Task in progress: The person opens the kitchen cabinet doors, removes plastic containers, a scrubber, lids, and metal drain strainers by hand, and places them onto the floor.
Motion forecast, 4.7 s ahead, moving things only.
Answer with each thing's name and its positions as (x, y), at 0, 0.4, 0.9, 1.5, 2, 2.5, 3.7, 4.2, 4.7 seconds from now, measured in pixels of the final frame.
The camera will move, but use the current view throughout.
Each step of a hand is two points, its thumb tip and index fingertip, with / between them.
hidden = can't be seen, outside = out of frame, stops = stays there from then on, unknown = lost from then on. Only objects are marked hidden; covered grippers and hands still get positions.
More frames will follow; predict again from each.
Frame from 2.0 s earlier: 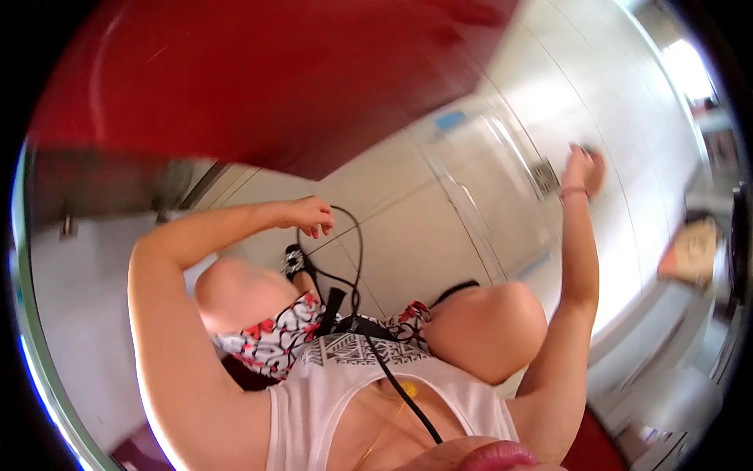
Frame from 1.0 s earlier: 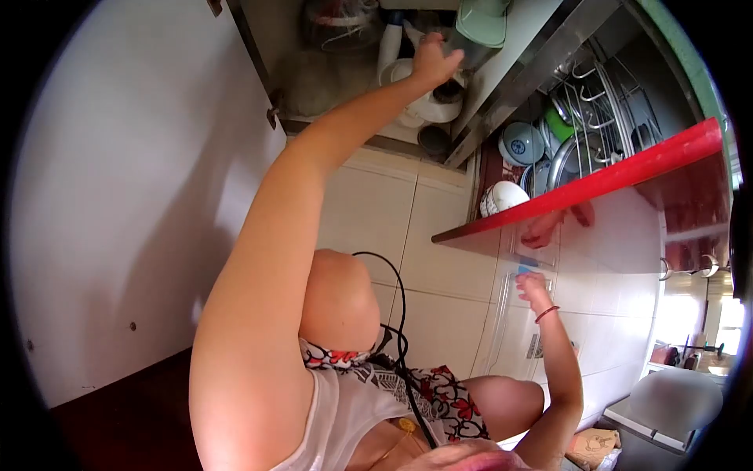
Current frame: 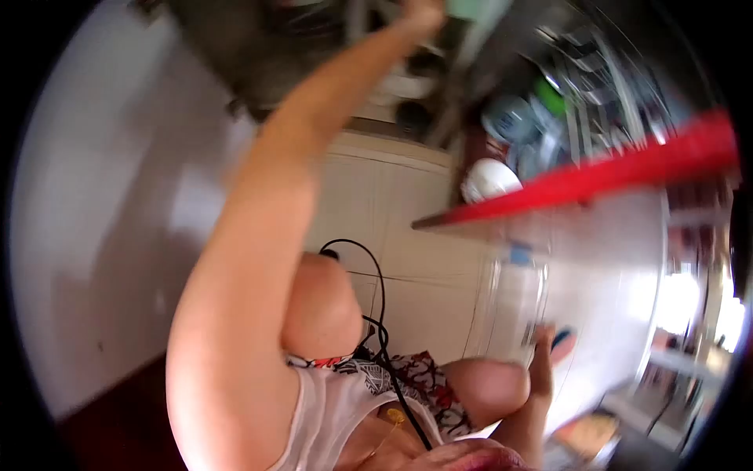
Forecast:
slotted metal drain strainer: (414, 60) (414, 60) (414, 60) (413, 62) (399, 56) (386, 34) (381, 134) (413, 290) (564, 307)
slotted metal drain strainer: (432, 72) (432, 72) (432, 72) (432, 72) (432, 72) (432, 72) (387, 138) (411, 294) (557, 315)
left hand: (450, 1)/outside (452, 4)/(421, 4) (380, 62)/(368, 57) (389, 69)/(366, 54) (375, 53)/(360, 47) (392, 52)/(380, 41) (369, 124)/(386, 122) (411, 267)/(405, 276) (417, 145)/(420, 126)
right hand: (536, 332)/(541, 331) (535, 337)/(541, 336) (548, 315)/(555, 308) (529, 324)/(532, 320) (516, 333)/(517, 332) (501, 300)/(502, 299) (420, 279)/(420, 264) (406, 280)/(405, 256) (566, 298)/(560, 298)

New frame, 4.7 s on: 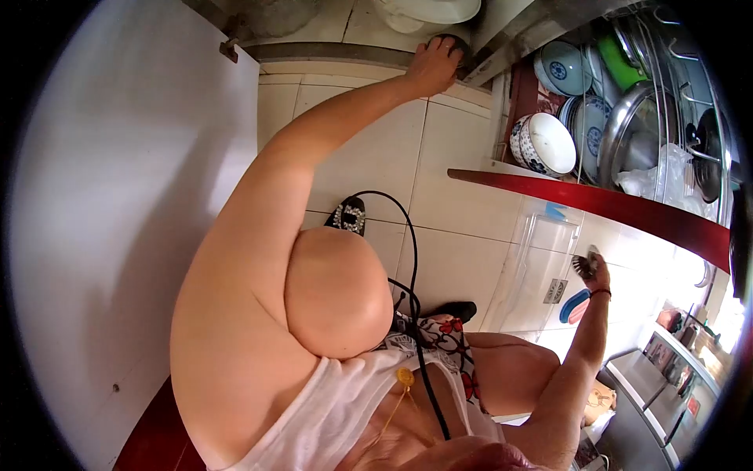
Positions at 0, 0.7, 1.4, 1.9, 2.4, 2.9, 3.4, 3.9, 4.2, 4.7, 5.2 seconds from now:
slotted metal drain strainer: (589, 260) (596, 240) (579, 247) (568, 241) (540, 250) (437, 204) (390, 162) (395, 115) (380, 98) (389, 124) (389, 124)
slotted metal drain strainer: (582, 267) (585, 244) (570, 251) (558, 246) (531, 259) (425, 212) (391, 168) (394, 124) (402, 118) (412, 98) (399, 90)
round metal drain cover: (456, 53) (450, 48) (481, 33) (476, 34) (417, 88) (364, 171) (334, 146) (321, 153) stops
round metal drain cover: hidden (459, 58) hidden hidden (443, 63) (360, 124) stops
left hand: (451, 72)/(455, 52) (447, 38)/(446, 37) (482, 19)/(481, 29) (461, 22)/(457, 23) (420, 63)/(422, 75) (391, 153)/(380, 160) (371, 122)/(368, 130) (367, 93)/(354, 94) (390, 101)/(392, 96) (395, 125)/(395, 121) (386, 82)/(409, 91)
right hand: (595, 253)/(589, 251) (601, 239)/(596, 235) (587, 241)/(581, 237) (570, 233)/(565, 233) (535, 237)/(528, 240) (437, 215)/(429, 190) (410, 137)/(402, 136) (426, 110)/(416, 105) (435, 107)/(419, 100) (421, 107)/(439, 88) (418, 106)/(428, 82)

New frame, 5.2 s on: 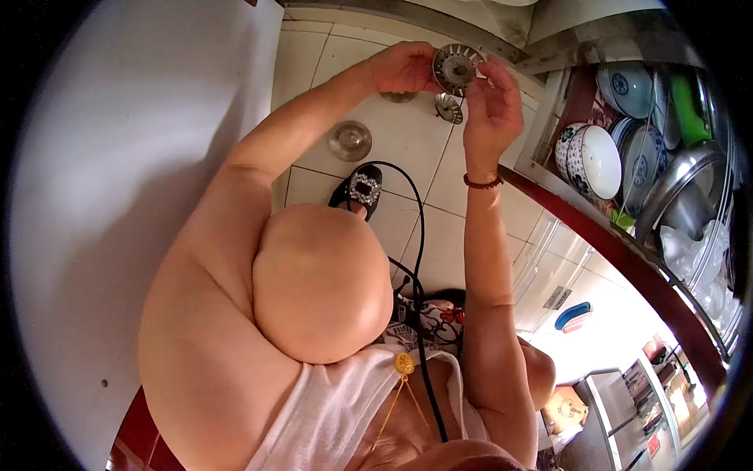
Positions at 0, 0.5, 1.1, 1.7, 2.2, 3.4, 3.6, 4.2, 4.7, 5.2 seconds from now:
slotted metal drain strainer: (448, 107) (448, 107) (448, 107) (436, 138) (432, 136) (470, 142) (457, 131) (438, 127) (443, 128) (438, 124)
slotted metal drain strainer: (458, 69) (461, 86) (442, 189) (457, 208) (457, 208) (457, 208) (457, 208) (457, 208) (452, 205) (442, 180)
round metal drain cover: (349, 140) (349, 140) (355, 136) (386, 112) (394, 112) (437, 141) stops
left hand: (434, 49)/(459, 65) (440, 59)/(458, 76) (356, 121)/(357, 112) (379, 97)/(373, 94) (387, 98)/(382, 94) (442, 105)/(454, 97) (436, 96)/(446, 89) (421, 88)/(430, 85) (426, 83)/(428, 87) (425, 81)/(428, 85)
right hand: (469, 87)/(487, 63) (457, 92)/(466, 82) (447, 183)/(449, 180) (444, 134)/(451, 120) (443, 129)/(448, 122) (450, 112)/(455, 106) (454, 112)/(457, 101) (458, 163)/(447, 151) (461, 190)/(464, 190) (449, 168)/(446, 169)

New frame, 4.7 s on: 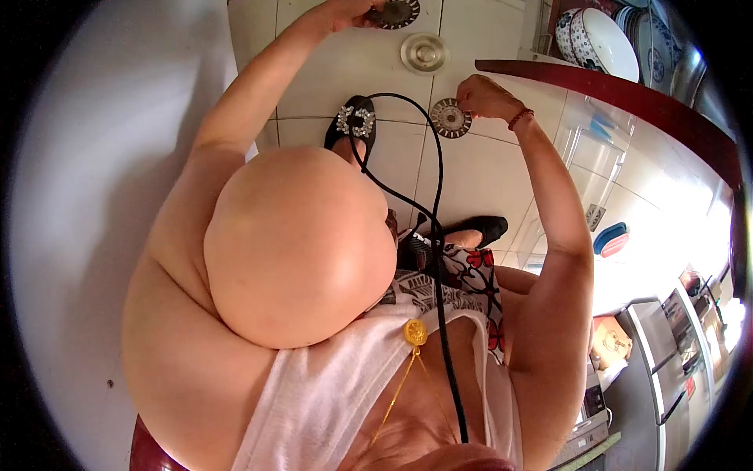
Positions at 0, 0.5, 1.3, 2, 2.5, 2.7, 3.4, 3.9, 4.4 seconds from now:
slotted metal drain strainer: (397, 11) (395, 6) (388, 6) (382, 5) (369, 2) (379, 4) (370, 8) outside (356, 2)
slotted metal drain strainer: (451, 118) (428, 86) (431, 82) (398, 44) (468, 124) (488, 128) (510, 124) stops
left hand: outside/(393, 2) outside outside/(380, 1) outside outside outside (365, 0)/(360, 1) outside outside
right hand: (462, 106)/(465, 106) (441, 82)/(438, 84) (434, 78)/(424, 75) (434, 53)/(431, 34) (470, 102)/(470, 99) (481, 106)/(482, 105) (428, 80)/(427, 71) (416, 64)/(427, 39) (407, 66)/(426, 29)

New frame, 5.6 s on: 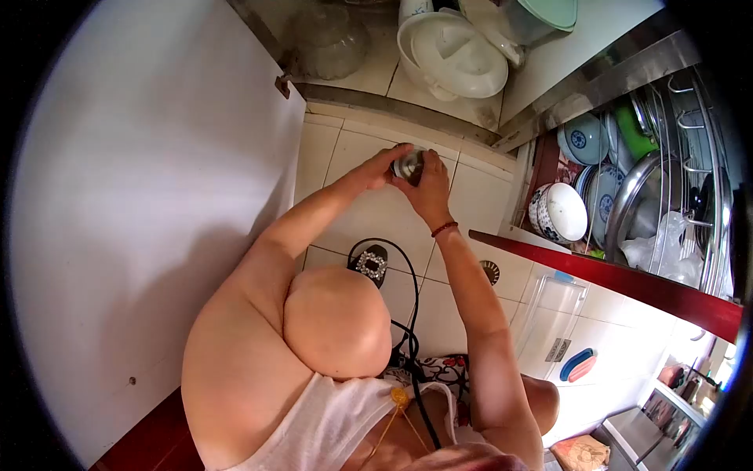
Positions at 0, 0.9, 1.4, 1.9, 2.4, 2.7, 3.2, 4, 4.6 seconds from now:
slotted metal drain strainer: (405, 165) (404, 112) (419, 48) (439, 41) (445, 69) hidden hidden hidden hidden
round metal drain cover: (411, 165) (420, 128) (445, 64) (456, 64) (455, 73) hidden hidden hidden hidden
round white plastic lid: (459, 55) (459, 47) (459, 28) (462, 24) (450, 35) (449, 44) (448, 50) (451, 54) (454, 72)
round white plastic container: (441, 68) (441, 68) (441, 68) (441, 68) (441, 68) (445, 76) (445, 71) (448, 73) (449, 83)
left hand: (409, 151)/(418, 153) (414, 119)/(416, 109) (439, 57)/(434, 49) (458, 54)/(443, 49) (432, 62)/(430, 59) (412, 64)/(415, 63) (423, 69)/(405, 61) (429, 75)/(415, 62) (461, 98)/(455, 77)
right hand: (396, 178)/(424, 151) (494, 67)/(494, 73) (504, 43)/(498, 39) (497, 42)/(491, 37) (488, 59)/(484, 52) (485, 75)/(493, 73) (461, 88)/(489, 79) (441, 162)/(455, 145) (470, 252)/(467, 232)

